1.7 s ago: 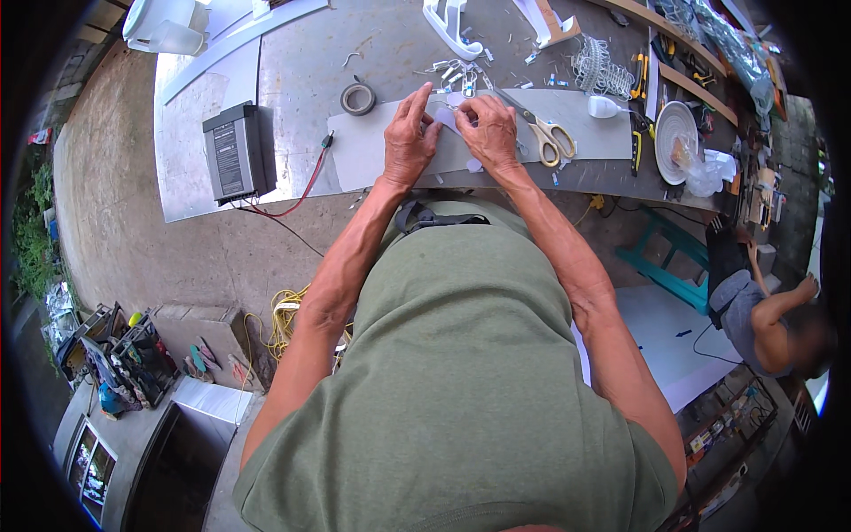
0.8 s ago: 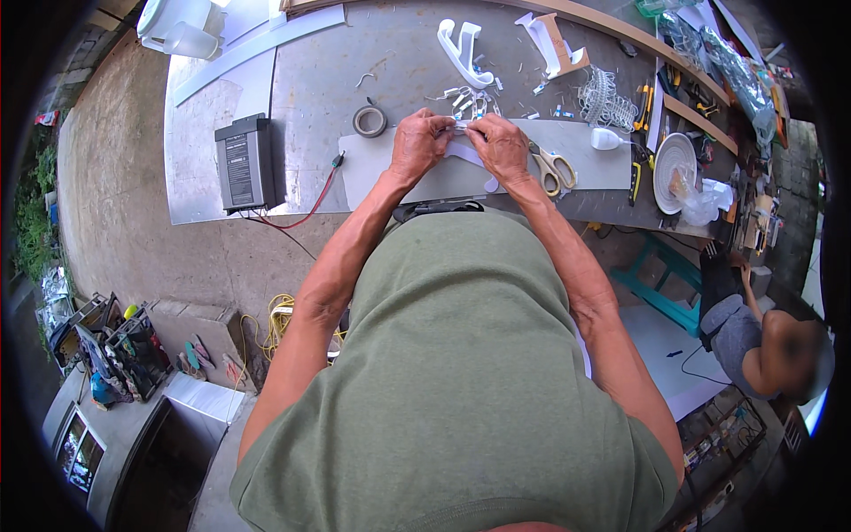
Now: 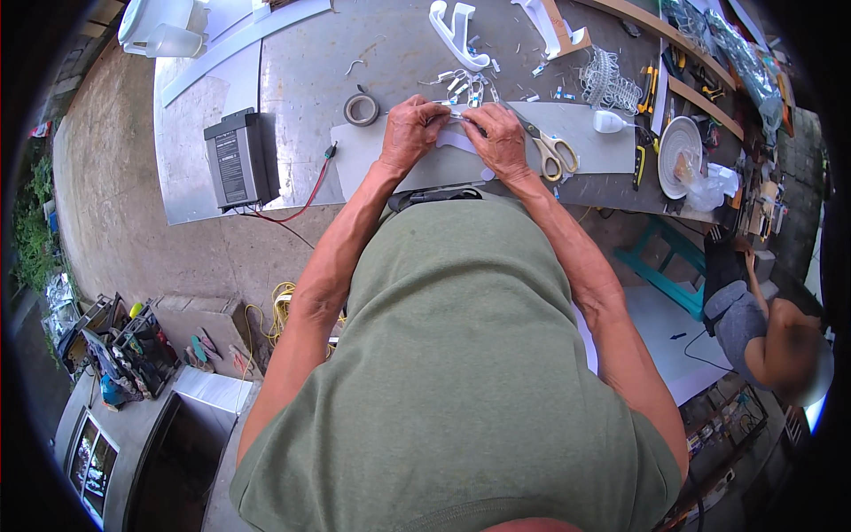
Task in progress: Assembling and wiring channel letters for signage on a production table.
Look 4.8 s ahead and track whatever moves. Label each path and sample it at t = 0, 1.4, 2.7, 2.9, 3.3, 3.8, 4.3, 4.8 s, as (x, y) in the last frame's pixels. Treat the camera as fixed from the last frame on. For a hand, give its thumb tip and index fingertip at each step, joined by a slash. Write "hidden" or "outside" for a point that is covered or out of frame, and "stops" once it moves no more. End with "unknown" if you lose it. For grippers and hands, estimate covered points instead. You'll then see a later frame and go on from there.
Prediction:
short LED module string: (456, 116) (457, 115) (465, 123) (465, 124) (466, 125) (465, 124) (465, 123) (469, 128)
right hand: (463, 126)/(465, 116) (462, 126)/(465, 114) (484, 143)/(486, 141) stops

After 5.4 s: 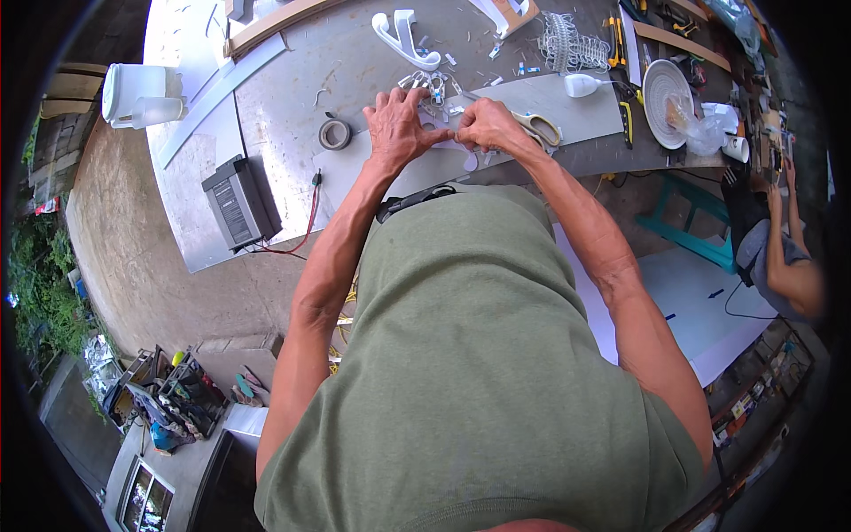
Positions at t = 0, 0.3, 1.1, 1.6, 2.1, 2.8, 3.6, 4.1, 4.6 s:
cream-handled scissors: (531, 124) (531, 124) (531, 124) (531, 124) (531, 124) (531, 124) (531, 124) (521, 125) (496, 142)
short LED module string: (443, 126) (443, 126) (449, 133) (450, 132) (452, 132) (451, 130) (476, 119) (437, 108) (438, 95)
right hand: (459, 139)/(465, 141) (477, 136)/(475, 135) (481, 166)/(483, 156) (492, 149)/(487, 143) (499, 166)/(495, 158) (500, 160)/(499, 156) (486, 131)/(486, 125) (538, 144)/(539, 130) (509, 179)/(505, 164)

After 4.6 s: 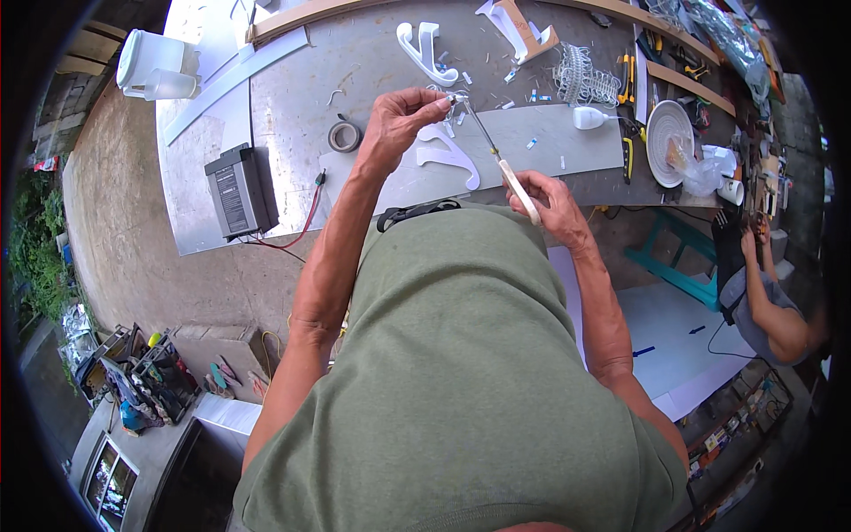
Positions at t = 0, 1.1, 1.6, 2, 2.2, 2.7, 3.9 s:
cream-handled scissors: (503, 165) (488, 158) (544, 138) stops
short LED module string: (452, 112) (459, 123) (440, 130) (462, 163) (451, 157) (455, 153) (445, 147)
left hand: (445, 103)/(450, 101) (461, 126)/(462, 126) (431, 140)/(437, 125) (451, 177)/(460, 165) (455, 183)/(466, 172) (453, 191)/(474, 182) (426, 128)/(420, 125)
right hand: (510, 202)/(506, 186) (494, 187)/(492, 178) (549, 156)/(555, 151) (471, 146)/(470, 158) (450, 149)/(449, 166) (455, 156)/(453, 164) (471, 158)/(475, 156)

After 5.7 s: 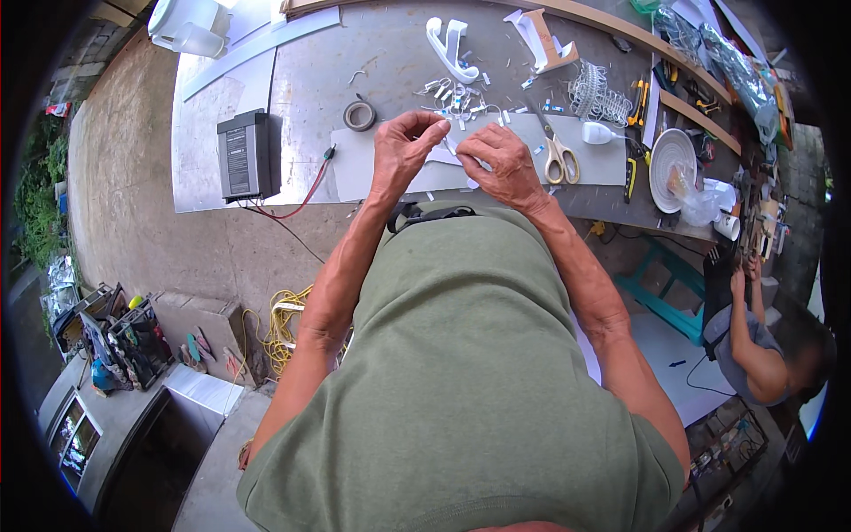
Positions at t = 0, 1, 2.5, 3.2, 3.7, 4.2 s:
left hand: (445, 124)/(444, 123) (458, 135)/(460, 133) (460, 144)/(457, 142) (448, 133)/(455, 137) (451, 131)/(458, 123) (457, 140)/(458, 142)
right hand: (463, 158)/(463, 152) (468, 130)/(462, 129) (469, 140)/(463, 146) (473, 139)/(467, 143) (478, 133)/(473, 138) (480, 140)/(476, 129)

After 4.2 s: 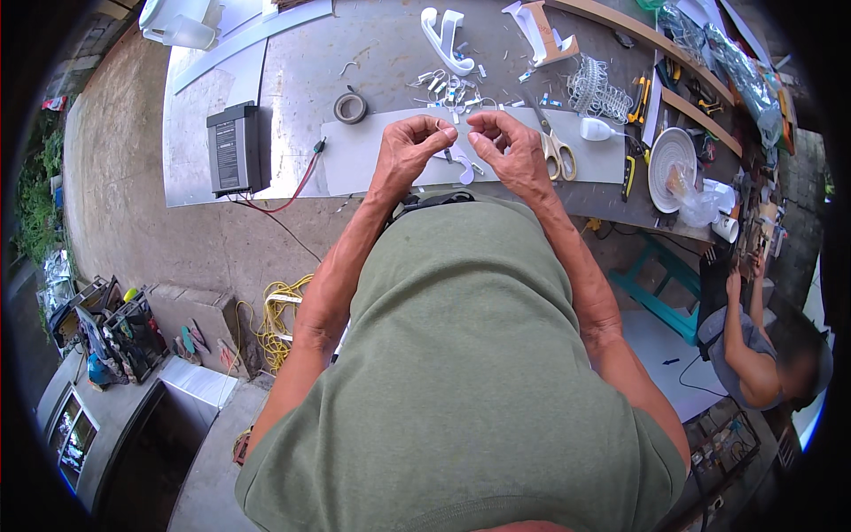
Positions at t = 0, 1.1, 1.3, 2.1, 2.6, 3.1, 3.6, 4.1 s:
short LED module string: (449, 146) (453, 150) (464, 108) (465, 103) (450, 110) (448, 127) (448, 136) (448, 137)
left hand: (452, 134)/(453, 135) (460, 131)/(460, 133) (464, 98)/(464, 100) (472, 90)/(469, 92) (449, 85)/(455, 86) (410, 83)/(414, 85) (418, 105)/(418, 103) (419, 120)/(418, 106)
right hand: (475, 134)/(472, 123) (472, 133)/(477, 130) (476, 101)/(483, 97) (482, 95)/(485, 87) (467, 135)/(450, 109) (466, 147)/(453, 142) (475, 147)/(468, 141) (475, 154)/(473, 146)

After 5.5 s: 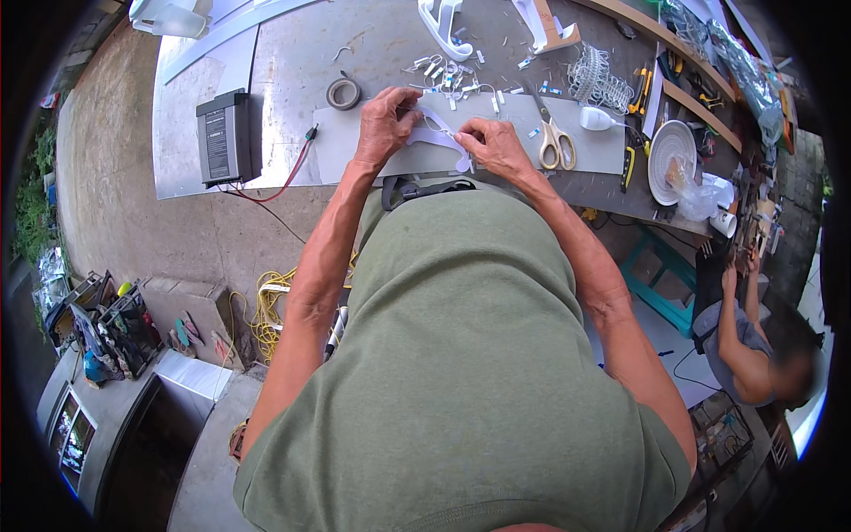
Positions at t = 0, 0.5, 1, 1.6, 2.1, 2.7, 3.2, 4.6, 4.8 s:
flat white letter cutout: (437, 136) (437, 136) (437, 136) (438, 136) (448, 116) (430, 116) (416, 117) (434, 116) (434, 116)
short LED module string: (441, 128) (441, 130) (443, 130) (439, 120) (468, 98) (452, 95) (416, 115) (436, 121) (437, 121)
left hand: (419, 114)/(419, 94) (418, 111)/(417, 91) (400, 105)/(399, 79) (414, 116)/(411, 99) (440, 124)/(444, 112) (406, 130)/(400, 110) (405, 127)/(401, 97) (410, 122)/(410, 114) (409, 122)/(410, 114)
right hand: (459, 134)/(462, 137) (454, 135)/(461, 135) (450, 125)/(453, 120) (431, 98)/(433, 96) (474, 68)/(472, 68) (456, 90)/(449, 80) (426, 118)/(425, 107) (465, 128)/(464, 123) (462, 129)/(462, 123)

